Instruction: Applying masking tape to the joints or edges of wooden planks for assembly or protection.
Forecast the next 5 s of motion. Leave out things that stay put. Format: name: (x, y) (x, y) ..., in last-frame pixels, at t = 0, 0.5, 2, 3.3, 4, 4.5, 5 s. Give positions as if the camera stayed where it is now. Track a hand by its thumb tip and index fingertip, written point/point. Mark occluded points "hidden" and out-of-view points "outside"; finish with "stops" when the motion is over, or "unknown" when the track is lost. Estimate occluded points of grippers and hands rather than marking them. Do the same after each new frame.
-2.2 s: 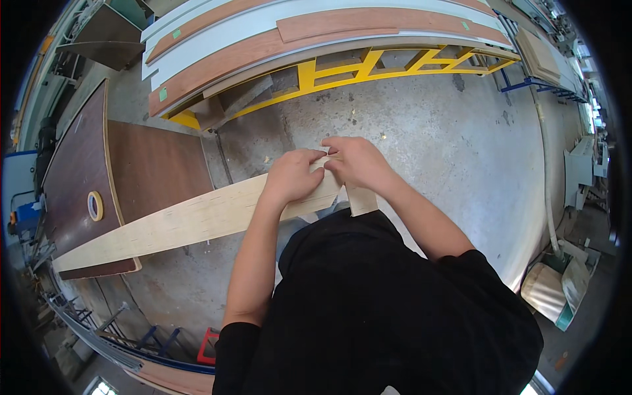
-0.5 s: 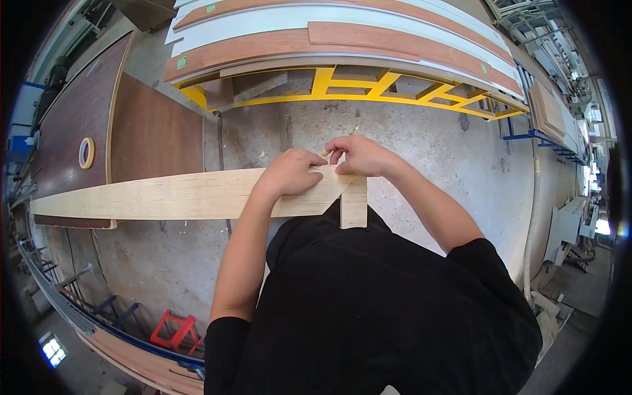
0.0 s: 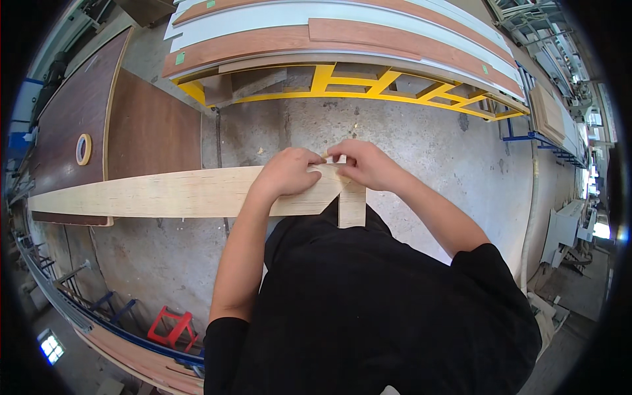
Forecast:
long wooden plank with mitred end: (161, 195) (163, 195) (188, 191) (187, 188) (182, 193) (178, 192) (150, 195)
small mitred wood piece: (352, 199) (352, 204) (349, 201) (347, 214) (343, 206) (356, 205) (363, 191)
left hand: (316, 174)/(320, 163) (314, 175)/(319, 162) (349, 186)/(347, 165) (358, 188)/(348, 165) (361, 190)/(345, 167) (361, 173)/(348, 165) (182, 199)/(164, 199)
right hand: (338, 174)/(327, 157) (344, 178)/(327, 180) (368, 176)/(364, 155) (335, 156)/(328, 147) (359, 183)/(353, 183) (358, 183)/(346, 177) (361, 169)/(354, 163)

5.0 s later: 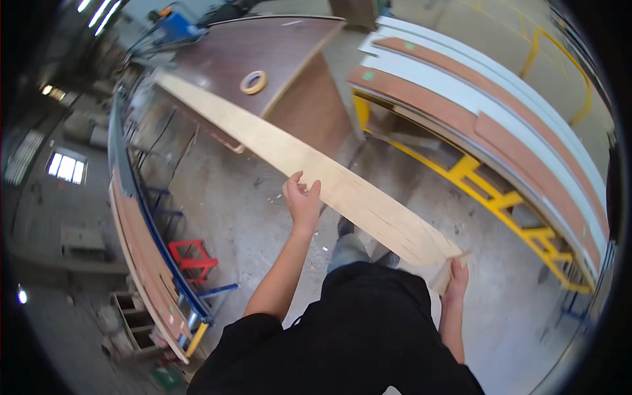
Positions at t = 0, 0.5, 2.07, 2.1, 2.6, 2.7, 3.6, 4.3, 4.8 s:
long wooden plank with mitred end: (296, 161) (266, 147) (213, 110) (212, 109) (199, 106) (201, 103) (193, 100) (190, 97) (196, 92)
small mitred wood piece: (444, 275) (448, 271) (330, 205) (328, 203) (272, 146) (269, 138) (242, 115) (241, 121) (236, 119)
left hand: (320, 183)/(304, 173) (302, 149)/(273, 157) (225, 121)/(220, 119) (224, 121)/(218, 118) (229, 114)/(216, 111) (228, 110)/(215, 108) (231, 133)/(223, 128) (234, 133)/(229, 122) (245, 137)/(230, 121)
right hand: (455, 257)/(452, 249) (455, 256)/(459, 248) (325, 202)/(336, 192) (322, 199)/(333, 190) (266, 137)/(274, 132) (262, 128)/(269, 125) (248, 118)/(251, 106) (245, 119)/(252, 111) (241, 118)/(244, 112)

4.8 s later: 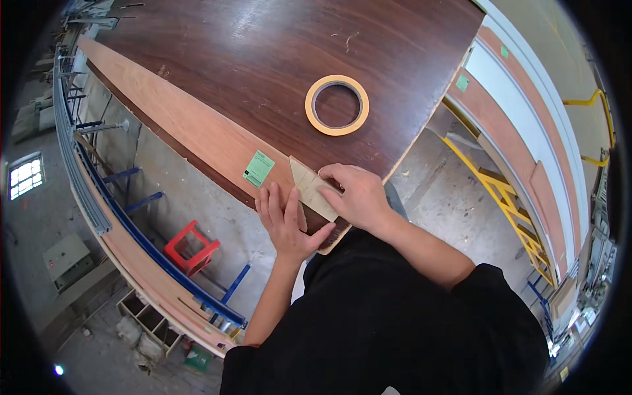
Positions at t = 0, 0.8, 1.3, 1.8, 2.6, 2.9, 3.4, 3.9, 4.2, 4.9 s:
long wooden plank with mitred end: (188, 120) (181, 128) (181, 128) (181, 128) (181, 128) (181, 128) (181, 128) (189, 138) (192, 139) (198, 129)
small mitred wood piece: (312, 191) (316, 190) (316, 190) (309, 185) (319, 196) (326, 199) (309, 191) (315, 199) stops
left hand: (333, 222)/(295, 188) (331, 223)/(330, 215) (340, 233)/(341, 218) (351, 205)/(328, 182) (343, 214)/(317, 201) (332, 223)/(321, 208) (360, 211)/(344, 201) (346, 221)/(296, 191) (345, 217)/(298, 193) (340, 218)/(298, 196)
right hand: (323, 188)/(326, 173) (346, 231)/(341, 218) (359, 239)/(356, 226) (358, 185)/(347, 153) (325, 181)/(313, 157) (324, 179)/(311, 157) (321, 187)/(320, 164) (314, 177)/(314, 162) (311, 175)/(313, 166) (312, 178)/(311, 167)

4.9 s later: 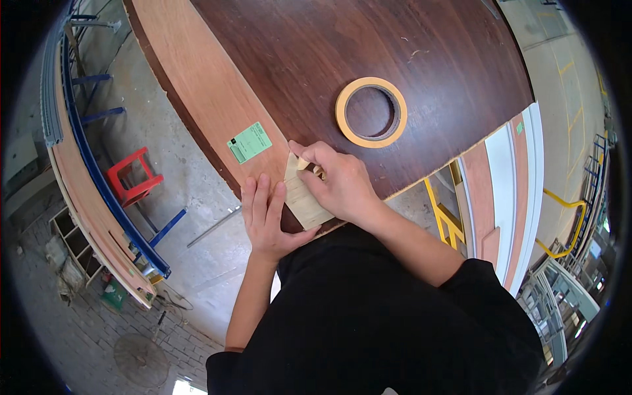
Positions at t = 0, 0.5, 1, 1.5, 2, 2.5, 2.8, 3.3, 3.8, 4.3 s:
long wooden plank with mitred end: (202, 69) (206, 67) (206, 66) (201, 78) (201, 96) (197, 93) (196, 90) (190, 82) (185, 76) (168, 51)
left hand: (314, 219)/(282, 184) (318, 222)/(281, 187) (318, 224)/(283, 188) (320, 225)/(283, 187) (321, 224)/(292, 183) (319, 221)/(288, 178) (322, 221)/(287, 177) (320, 216)/(281, 175) (309, 206)/(278, 172) (303, 203)/(310, 193)
right hand: (306, 171)/(311, 160) (307, 180)/(315, 169) (309, 182)/(320, 177) (314, 181)/(322, 177) (322, 184)/(322, 174) (323, 175)/(324, 171) (316, 168)/(318, 164) (310, 168)/(320, 156) (304, 168)/(313, 147) (320, 219)/(314, 206)

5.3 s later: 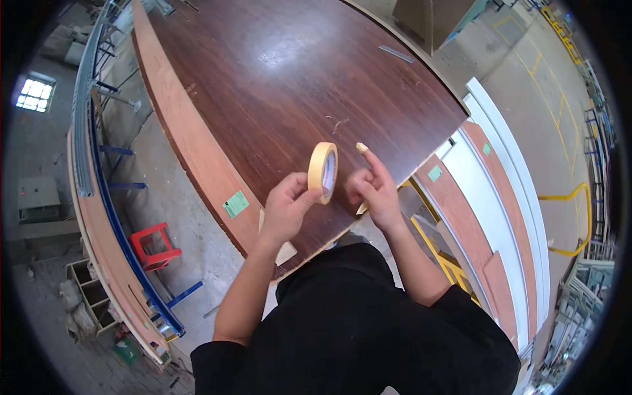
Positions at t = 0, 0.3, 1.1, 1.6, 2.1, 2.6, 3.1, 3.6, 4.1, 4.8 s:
roll of yellow masking tape: (323, 173) (319, 186) (345, 270) (331, 274) (321, 279) (331, 283) (323, 289) (314, 295) (295, 278) (296, 269)
left hand: (318, 189)/(318, 181) (320, 200)/(319, 192) (344, 290)/(344, 276) (331, 299)/(326, 281) (306, 299)/(295, 289) (312, 296)/(305, 285) (297, 292)/(295, 289) (294, 297)/(291, 296) (259, 247)/(254, 248) (253, 210)/(246, 211)
right hand: (357, 181)/(363, 148) (383, 182)/(383, 164) (398, 260)/(403, 239) (335, 309)/(351, 278) (323, 310)/(319, 301) (325, 309)/(320, 302) (320, 316)/(311, 307) (319, 313)/(317, 291) (298, 297)/(294, 266) (294, 275)/(297, 249)

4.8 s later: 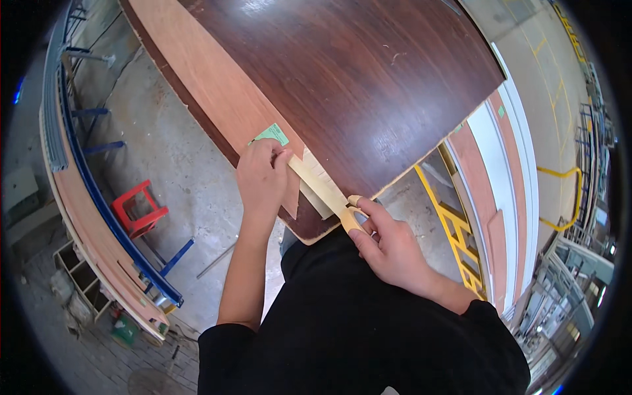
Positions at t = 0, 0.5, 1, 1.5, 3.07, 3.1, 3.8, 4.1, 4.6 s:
roll of yellow masking tape: (355, 224) (352, 226) (356, 225) (354, 220) (380, 205) (380, 206) (374, 209) (370, 211) (358, 215)
left hand: (287, 152)/(279, 152) (312, 175)/(298, 154) (313, 178)/(298, 150) unknown
right hand: (355, 233)/(357, 199) (345, 234)/(352, 203) (340, 237)/(344, 210) (336, 253)/(330, 250) (329, 207)/(333, 178) (326, 202)/(330, 174) (322, 190)/(327, 165) (320, 185)/(326, 159) (309, 218)/(302, 204)

